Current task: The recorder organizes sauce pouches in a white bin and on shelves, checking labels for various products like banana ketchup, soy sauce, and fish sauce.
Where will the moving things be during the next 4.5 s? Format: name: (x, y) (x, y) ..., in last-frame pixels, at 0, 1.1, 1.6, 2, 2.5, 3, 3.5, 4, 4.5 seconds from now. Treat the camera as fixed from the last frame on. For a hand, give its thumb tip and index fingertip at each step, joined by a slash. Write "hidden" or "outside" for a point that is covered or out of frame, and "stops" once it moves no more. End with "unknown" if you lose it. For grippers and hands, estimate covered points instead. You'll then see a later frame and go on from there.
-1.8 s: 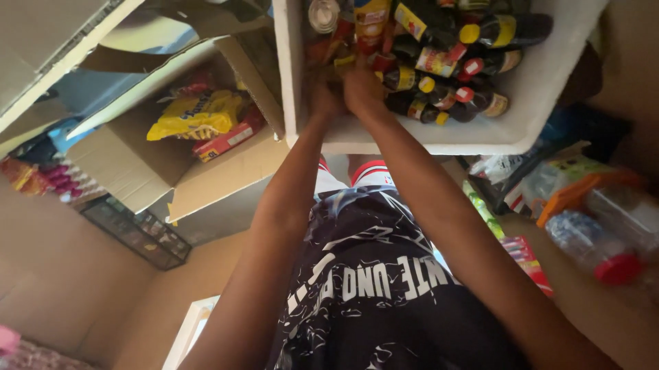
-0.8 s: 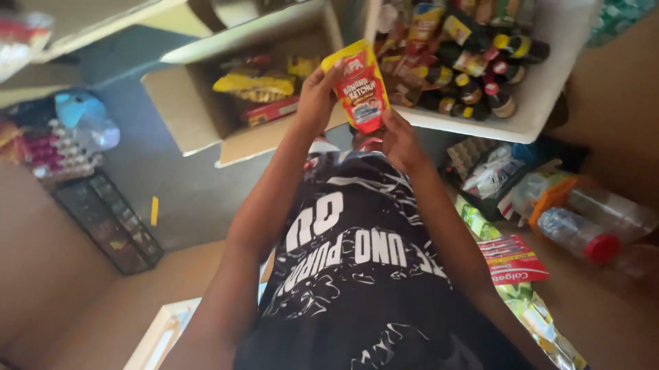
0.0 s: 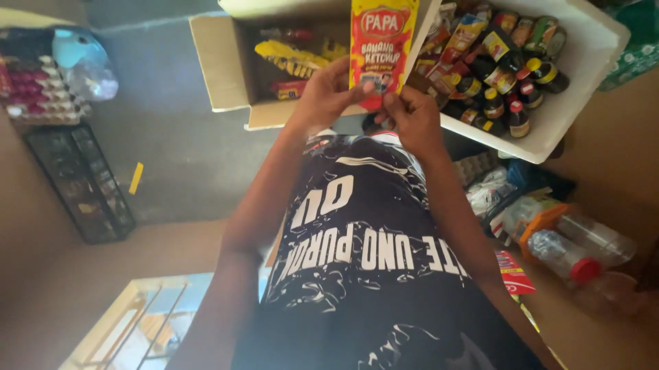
Papa banana ketchup pouch: (380, 49) (383, 73) (381, 70) (361, 63) (381, 77) (382, 69) (388, 57) (384, 40) (400, 24)
left hand: (369, 87)/(371, 65) (361, 90)/(366, 83) (366, 86)/(359, 51) (335, 81)/(354, 73) (370, 128)/(370, 95) (364, 128)/(361, 68) (358, 116)/(364, 75) (371, 108)/(369, 67) (376, 94)/(372, 58)
right hand: (385, 96)/(378, 102) (398, 85)/(404, 71) (388, 86)/(392, 64) (391, 85)/(403, 60) (400, 74)/(406, 71) (382, 93)/(408, 45) (367, 125)/(418, 51) (398, 93)/(430, 57) (406, 85)/(429, 51)

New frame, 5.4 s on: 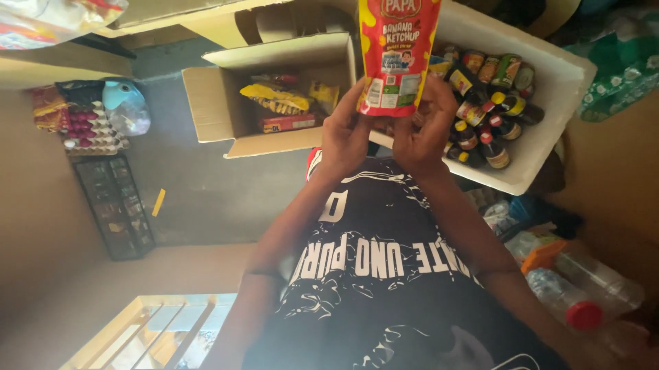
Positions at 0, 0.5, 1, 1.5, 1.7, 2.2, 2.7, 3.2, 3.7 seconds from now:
Papa banana ketchup pouch: (396, 53) (412, 60) (431, 47) (442, 40) (451, 50) (445, 70) (444, 47) (447, 56) (430, 43)
left hand: (373, 111)/(366, 77) (373, 116)/(371, 86) (380, 96)/(378, 85) (402, 90)/(383, 60) (400, 97)/(389, 65) (389, 95)/(408, 85) (398, 98)/(400, 82) (401, 107)/(397, 79) (397, 95)/(386, 70)
right hand: (399, 110)/(433, 80) (417, 100)/(420, 72) (431, 88)/(436, 61) (433, 82)/(445, 47) (464, 86)/(455, 40) (444, 78)/(471, 33) (465, 69)/(462, 46) (475, 73)/(464, 54) (431, 96)/(445, 54)

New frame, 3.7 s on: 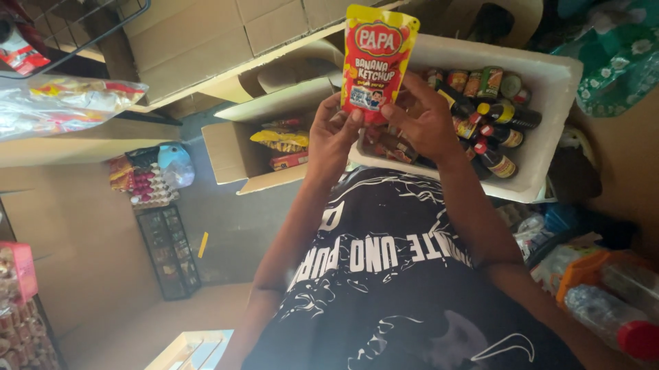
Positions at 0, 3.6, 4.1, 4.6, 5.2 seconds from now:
right hand: (385, 109)/(389, 71) outside unknown

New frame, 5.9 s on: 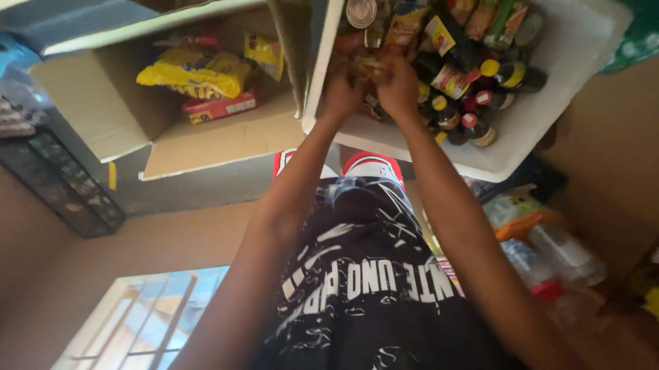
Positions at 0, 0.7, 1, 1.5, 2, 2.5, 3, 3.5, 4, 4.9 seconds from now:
Mang Tomas sauce pouch: (368, 69) (266, 125) (219, 167) (213, 185) (196, 187) (166, 172) (175, 170) (174, 174) (168, 167) (154, 183)
left hand: (363, 76)/(354, 63) (238, 107)/(254, 95) (176, 149)/(196, 135) (184, 163)/(185, 151) (158, 155)/(166, 146) (137, 158)/(168, 144) (136, 167)/(172, 157) (132, 180)/(172, 161) (146, 176)/(169, 128) (109, 193)/(165, 147)
right hand: (377, 71)/(381, 61) (299, 145)/(296, 145) (240, 184)/(243, 168) (229, 195)/(226, 179) (212, 209)/(217, 198) (194, 227)/(188, 185) (207, 208)/(195, 182) (207, 206)/(198, 193) (210, 192)/(182, 181) (208, 207)/(186, 208)

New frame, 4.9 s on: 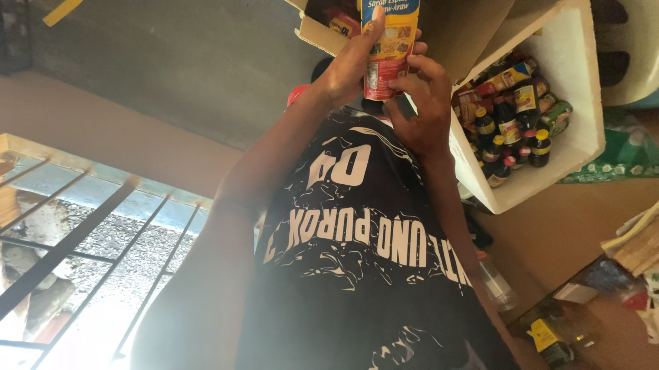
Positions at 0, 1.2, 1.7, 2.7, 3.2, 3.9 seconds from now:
Mang Tomas sauce pouch: (388, 45) (392, 50) (398, 55) (423, 46) (413, 51) (575, 114)
left hand: (372, 19)/(414, 29) (380, 23)/(414, 35) (387, 25)/(424, 41) (406, 43)/(404, 10) (402, 57)/(405, 55) (560, 110)/(579, 86)
right hand: (388, 99)/(395, 84) (378, 107)/(394, 77) (399, 91)/(392, 80) (419, 86)/(419, 69) (407, 94)/(424, 72) (528, 125)/(542, 119)

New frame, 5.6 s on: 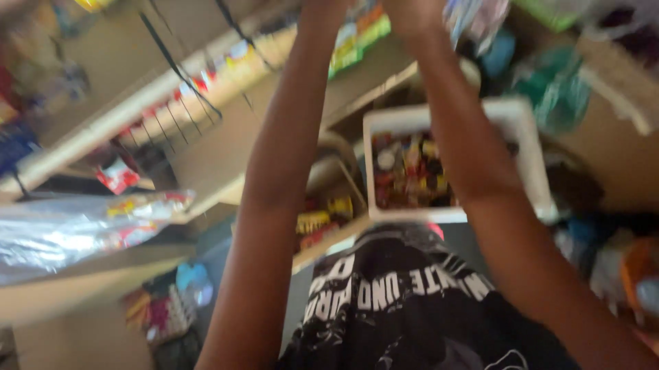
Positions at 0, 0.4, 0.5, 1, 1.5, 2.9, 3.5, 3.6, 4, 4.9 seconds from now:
Mang Tomas sauce pouch: (407, 147) (407, 147) (407, 147) (407, 147) (407, 170) (373, 200) (373, 198) (371, 192) (377, 181) (372, 183)

